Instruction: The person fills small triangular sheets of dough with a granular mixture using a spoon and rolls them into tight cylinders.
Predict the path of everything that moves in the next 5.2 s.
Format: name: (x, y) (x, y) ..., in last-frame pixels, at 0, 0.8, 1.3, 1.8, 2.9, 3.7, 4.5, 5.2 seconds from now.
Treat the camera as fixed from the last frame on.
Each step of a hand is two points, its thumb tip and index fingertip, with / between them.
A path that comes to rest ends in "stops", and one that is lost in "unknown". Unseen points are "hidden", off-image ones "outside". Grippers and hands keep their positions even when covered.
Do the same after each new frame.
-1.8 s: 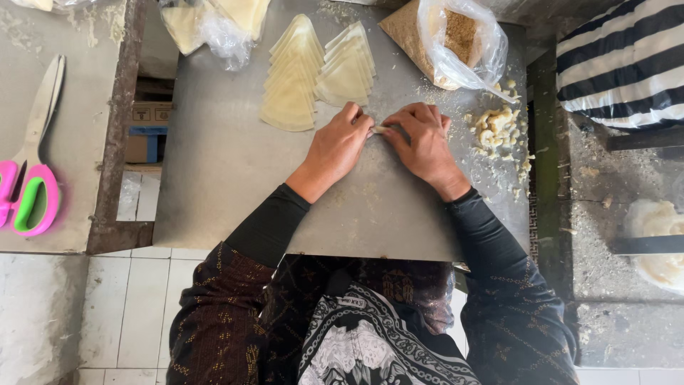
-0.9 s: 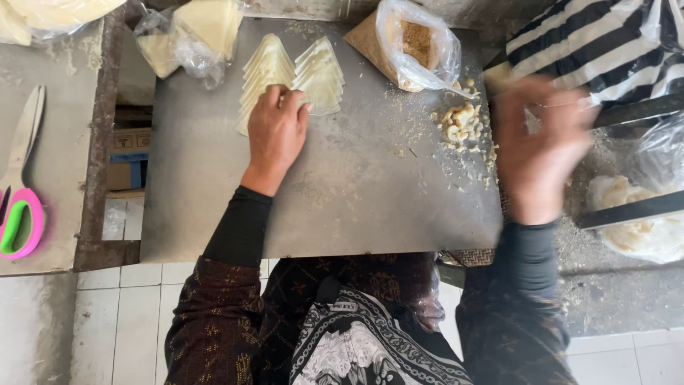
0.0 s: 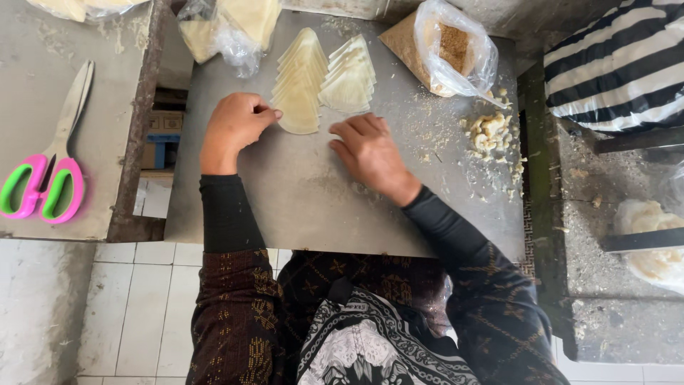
white plastic spoon: (470, 88) (470, 88) (470, 88) (470, 88) (469, 82) (401, 127) (389, 135) (390, 135)
triangular dough sheet: (297, 111) (340, 92) (371, 125) (375, 141) (376, 140) (371, 143) stops
left hand: (279, 115)/(268, 118) (282, 84)/(273, 104) (348, 120)/(344, 123) (357, 141)/(351, 134) (355, 145)/(352, 137) (352, 142)/(347, 137) (353, 142)/(350, 138) (351, 135)/(349, 133)
right hand: (333, 145)/(335, 131) (357, 83)/(355, 79) (380, 150)/(373, 138) (480, 82)/(485, 79) (486, 92)/(483, 85) (431, 135)/(427, 129) (420, 146)/(414, 140) (420, 146)/(416, 139)

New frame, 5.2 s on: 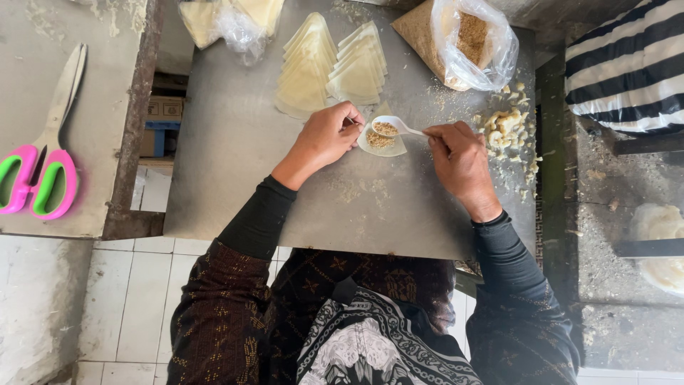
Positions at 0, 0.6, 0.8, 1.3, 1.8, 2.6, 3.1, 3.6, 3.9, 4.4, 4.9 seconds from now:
white plastic spoon: (402, 128) (402, 130) (401, 130) (404, 127) (502, 51) (490, 82) stops
left hand: (360, 127)/(358, 125) (360, 127)/(359, 126) (361, 127)/(360, 126) (362, 127)/(360, 126) (364, 127)/(362, 124) (369, 138)/(366, 131) (371, 138)/(368, 133) (372, 138)/(369, 134) (369, 143)/(370, 136) (371, 158)/(372, 142) (372, 157)/(371, 144)
right hand: (434, 141)/(429, 134) (432, 141)/(428, 134) (432, 142)/(428, 135) (434, 140)/(429, 132) (528, 79)/(523, 74) (405, 149)/(402, 135) (402, 145)/(392, 127) (391, 148)/(386, 138) (387, 148)/(383, 138) (390, 157)/(385, 143) (389, 149)/(388, 139)

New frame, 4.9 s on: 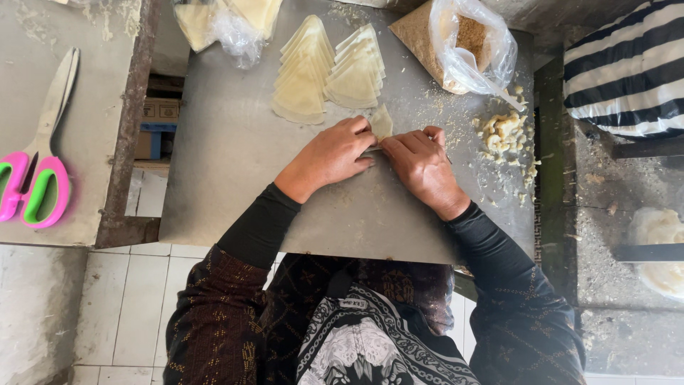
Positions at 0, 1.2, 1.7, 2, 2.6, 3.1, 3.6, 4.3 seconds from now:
left hand: (370, 160)/(369, 147) (373, 152)/(366, 146) (372, 148)/(367, 140) (371, 143)/(365, 139) (370, 136)/(366, 133) (370, 133)/(366, 128) (372, 133)/(367, 130) (361, 144)/(366, 138)
right hand: (386, 152)/(385, 142) (382, 155)/(381, 147) (381, 152)/(383, 146) (381, 153)/(383, 146) (382, 145)/(383, 139) (384, 139)/(386, 133) (386, 137)/(386, 128) (391, 148)/(388, 139)

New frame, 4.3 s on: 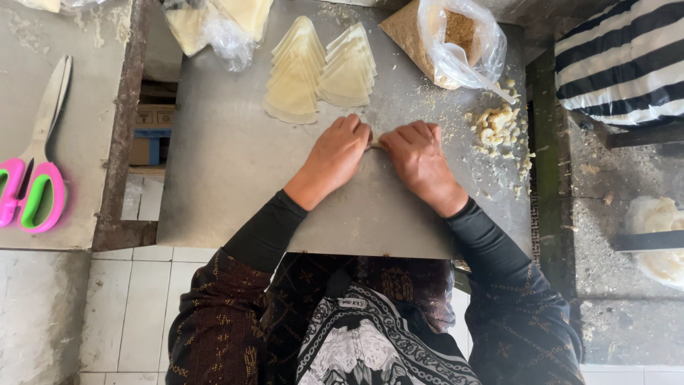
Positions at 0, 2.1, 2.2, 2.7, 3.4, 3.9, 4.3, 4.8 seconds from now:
triangular dough sheet: (291, 98) (291, 98) (291, 98) (294, 89) (393, 74) (381, 134) (378, 144) (384, 147)
left hand: (358, 143)/(363, 137) (280, 97)/(269, 103) (281, 94)/(271, 101) (290, 85)/(287, 96) (299, 83)/(299, 91) (361, 123)/(359, 131) (367, 142)/(360, 134) (368, 144)/(363, 133)
right hand: (388, 146)/(385, 138) (600, 48)/(621, 21) (488, 80)/(500, 59) (299, 101)/(306, 92) (404, 67)/(403, 63) (387, 166)/(378, 148) (390, 154)/(388, 145) (490, 89)/(498, 83)

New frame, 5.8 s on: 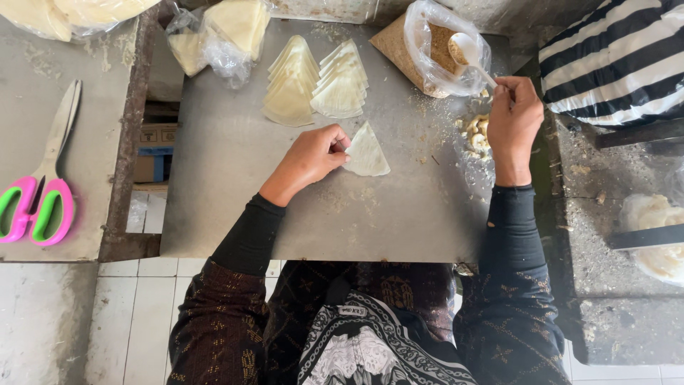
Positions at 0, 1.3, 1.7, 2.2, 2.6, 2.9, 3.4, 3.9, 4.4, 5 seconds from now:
white plastic spoon: (473, 60) (377, 152) (395, 137) (459, 81) (458, 87) stops
left hand: (347, 156)/(343, 146) (343, 153)/(342, 149) (344, 150)/(340, 143) (341, 147)/(341, 142) (344, 152)/(343, 144) (347, 158)/(344, 147) (352, 157)/(348, 146) (352, 158)/(351, 153) (354, 174)/(352, 160) (356, 163)/(353, 158)
right hand: (501, 87)/(499, 83) (414, 162)/(410, 154) (433, 148)/(428, 143) (481, 88)/(478, 81) (395, 169)/(390, 151) (384, 172)/(375, 159) (368, 169)/(363, 157) (368, 172)/(364, 162) (369, 175)/(366, 164) (366, 176)/(366, 159)

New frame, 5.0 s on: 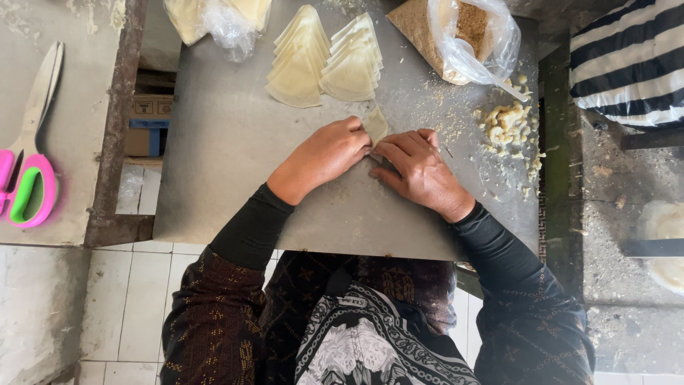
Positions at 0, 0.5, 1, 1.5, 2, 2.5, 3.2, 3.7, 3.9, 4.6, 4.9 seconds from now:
left hand: (367, 154)/(365, 148) (369, 152)/(366, 145) (366, 155)/(367, 148) (367, 148)/(365, 138) (367, 153)/(361, 148) (367, 145)/(360, 140) (365, 142)/(362, 137) (363, 140)/(360, 134) (365, 137)/(362, 131) (368, 136)/(363, 128) (366, 143)/(363, 137)
right hand: (378, 169)/(379, 151) (375, 170)/(378, 146) (386, 154)/(383, 147) (378, 161)/(378, 151) (377, 162)/(380, 150) (376, 155)/(377, 145) (378, 152)/(377, 143) (377, 147)/(377, 138) (377, 142)/(377, 135) (379, 138)/(379, 127) (386, 149)/(381, 141)

